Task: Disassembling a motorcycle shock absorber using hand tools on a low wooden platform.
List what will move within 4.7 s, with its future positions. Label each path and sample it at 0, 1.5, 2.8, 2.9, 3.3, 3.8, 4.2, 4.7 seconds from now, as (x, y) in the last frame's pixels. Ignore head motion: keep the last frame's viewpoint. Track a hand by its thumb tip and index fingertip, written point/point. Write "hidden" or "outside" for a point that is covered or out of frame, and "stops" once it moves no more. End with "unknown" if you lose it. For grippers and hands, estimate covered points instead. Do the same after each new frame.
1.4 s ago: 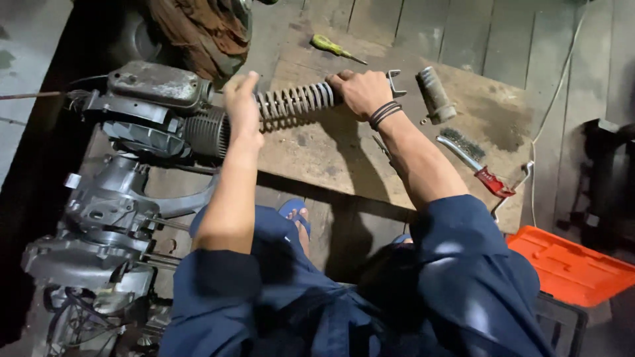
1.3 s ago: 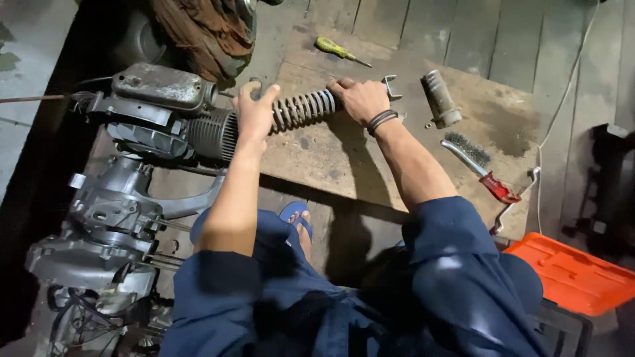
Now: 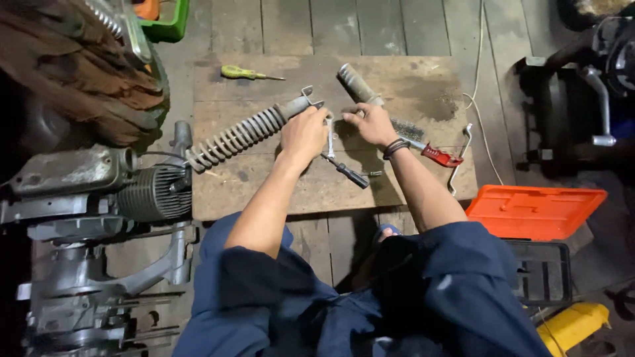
shock absorber with coil spring: (258, 129) (250, 113) (239, 99) stops
long hex coupling nut: (351, 111) (366, 111) (348, 122) (347, 121) (350, 121) (355, 122) (360, 111) (347, 123)
left hand: (328, 130)/(328, 117) (250, 119)/(242, 116) (336, 136)/(336, 121) (336, 134)/(336, 120) (337, 135)/(335, 119) (337, 134)/(334, 117) (329, 129)/(328, 115) (327, 127)/(327, 114)
right hand: (344, 114)/(346, 111) (363, 122)/(369, 115) (338, 125)/(342, 121) (338, 124)/(345, 123) (338, 125)/(348, 120) (358, 116)/(345, 106) (368, 111)/(371, 97) (354, 127)/(357, 111)

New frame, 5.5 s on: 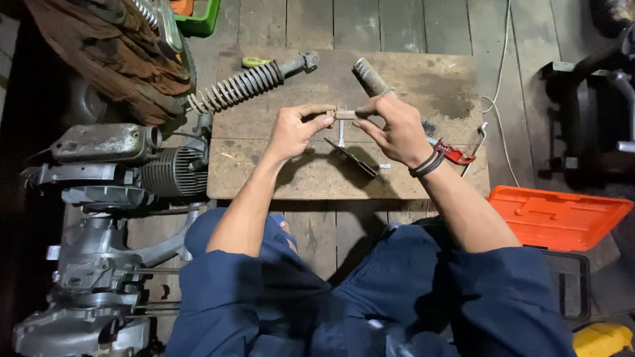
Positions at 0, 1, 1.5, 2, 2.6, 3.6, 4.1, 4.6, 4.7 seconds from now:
long hex coupling nut: (350, 115) (349, 118) (350, 119) (353, 120) (353, 120) (354, 116) (353, 122) (360, 123) (361, 124)
small metal nut: (330, 114) (333, 115) (334, 116) (335, 116) (336, 117) (337, 114) (336, 122) (344, 121) (345, 121)
left hand: (333, 119)/(333, 107) (335, 124)/(336, 108) (338, 123)/(337, 106) (338, 123)/(337, 106) (339, 123)/(339, 107) (337, 117)/(339, 105) (343, 136)/(340, 116) (346, 134)/(347, 119) (349, 136)/(350, 120)
right hand: (358, 119)/(360, 110) (358, 117)/(355, 123) (358, 116)/(364, 127) (350, 135)/(358, 111) (347, 136)/(355, 117) (355, 124)/(369, 122) (353, 130)/(368, 122) (359, 129)/(375, 128) (359, 127)/(373, 131)

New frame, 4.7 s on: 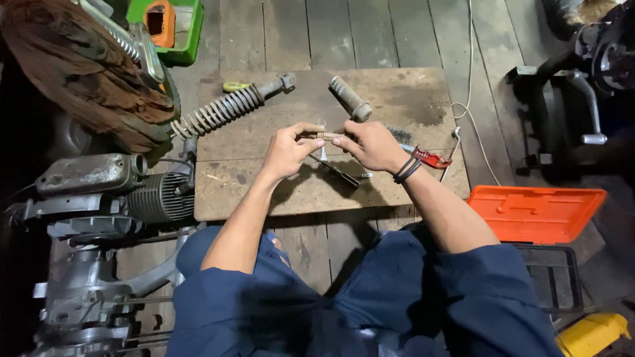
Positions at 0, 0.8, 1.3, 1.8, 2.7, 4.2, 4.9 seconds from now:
dirty grey sleeve tube: (350, 98) (350, 98) (350, 98) (350, 98) (349, 98) (301, 137) (306, 141)
long hex coupling nut: (336, 136) (363, 147) (470, 171) (469, 151) hidden (445, 173) (445, 173)
left hand: (326, 149)/(326, 133) (347, 147)/(349, 131) (373, 157)/(362, 157) (331, 148)/(325, 147) (288, 154)/(284, 141) (305, 152)/(291, 138) (315, 154)/(298, 134)
right hand: (335, 139)/(349, 142) (357, 156)/(363, 150) (456, 176)/(471, 178) (453, 157)/(461, 157) (361, 117)/(376, 104) (306, 121)/(306, 118) (302, 113)/(317, 126)

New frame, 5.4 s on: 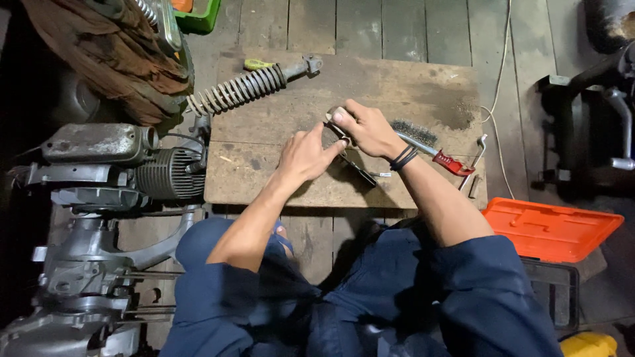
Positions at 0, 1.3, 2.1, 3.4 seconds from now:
dirty grey sleeve tube: (326, 138) (336, 132) (340, 126) (309, 101)
black-handled screwdriver: (357, 170) (357, 170) (357, 170) (346, 153)
left hand: (343, 145)/(323, 136) (345, 139)/(328, 127) (345, 149)/(330, 129) (315, 122)/(295, 111)
right hand: (332, 114)/(346, 121) (346, 102)/(361, 119) (356, 92)/(368, 115) (347, 155)/(352, 152)

